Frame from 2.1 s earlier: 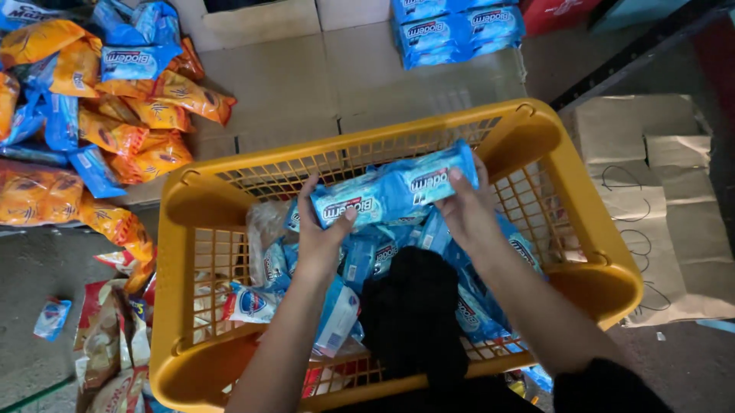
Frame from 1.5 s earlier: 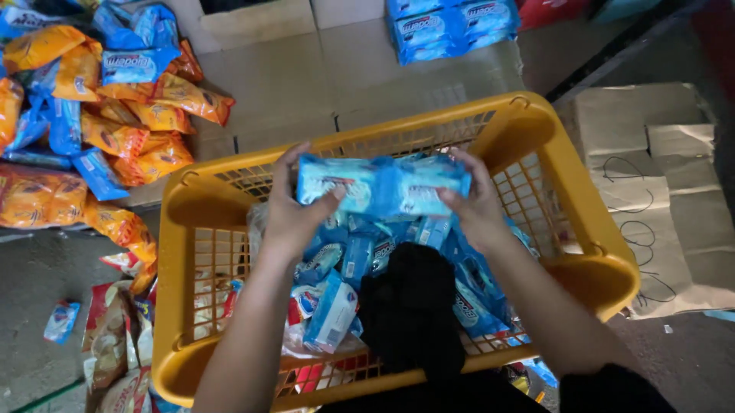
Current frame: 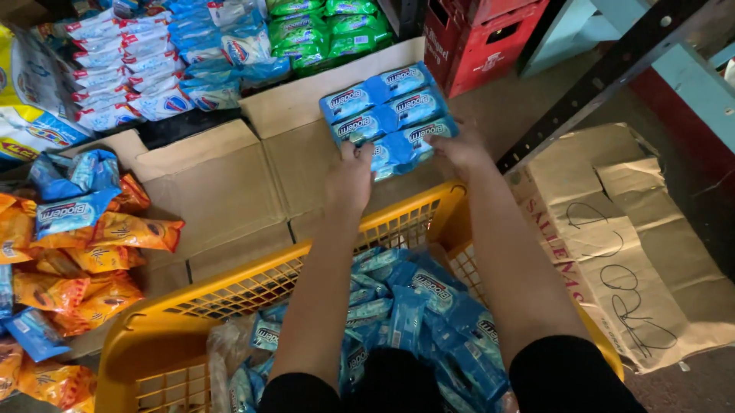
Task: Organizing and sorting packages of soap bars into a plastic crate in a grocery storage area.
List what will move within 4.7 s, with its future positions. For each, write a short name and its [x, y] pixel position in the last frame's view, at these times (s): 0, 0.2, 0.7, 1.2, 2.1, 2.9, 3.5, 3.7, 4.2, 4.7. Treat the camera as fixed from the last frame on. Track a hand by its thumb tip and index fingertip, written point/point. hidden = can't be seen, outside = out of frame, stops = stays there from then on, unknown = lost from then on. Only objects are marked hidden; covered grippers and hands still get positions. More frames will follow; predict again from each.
blue Bioderm soap twin pack: [403, 147] [402, 146] [399, 147] [397, 149] [395, 177] stops
black cloth: [393, 374] [393, 374] [393, 374] [393, 374] [393, 374] [408, 373] [431, 313] [428, 310] [373, 361] [379, 379]
blue Bioderm soap packet: hidden hidden hidden hidden hidden hidden [285, 395] [326, 385] outside outside
left hand: [373, 172]/[370, 149] [369, 168]/[366, 149] [373, 179]/[366, 152] [353, 172]/[352, 149] [260, 399]/[251, 389] [306, 409]/[281, 405] [313, 412]/[277, 392] [340, 409]/[322, 387] outside/[333, 401] [304, 396]/[335, 377]
right hand: [426, 138]/[448, 117] [426, 133]/[449, 116] [431, 135]/[454, 117] [439, 141]/[464, 123] [387, 264]/[385, 240] outside [457, 307]/[440, 299] [456, 312]/[439, 293] outside/[326, 404] outside/[339, 386]

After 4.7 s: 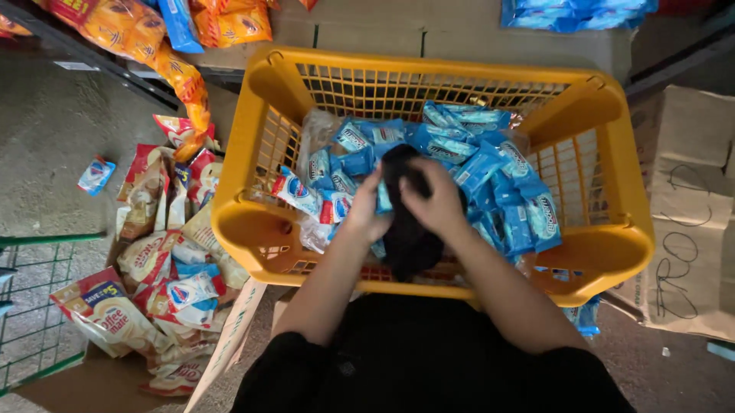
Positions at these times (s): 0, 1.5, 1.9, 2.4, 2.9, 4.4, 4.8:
black cloth: [410, 216] [414, 217] [420, 217] [419, 216] [444, 204] [417, 221] [436, 204]
blue Bioderm soap packet: [384, 195] [377, 167] [389, 179] [383, 185] [391, 182] [377, 164] [382, 173]
left hand: [379, 159]/[407, 162] [368, 162]/[400, 167] [379, 162]/[399, 154] [358, 155]/[395, 153] [350, 149]/[384, 142] [366, 154]/[380, 145] [361, 153]/[383, 146]
right hand: [403, 191]/[411, 166] [403, 230]/[385, 201] [403, 194]/[409, 166] [405, 194]/[398, 161] [468, 157]/[469, 143] [416, 215]/[400, 168] [450, 162]/[471, 130]

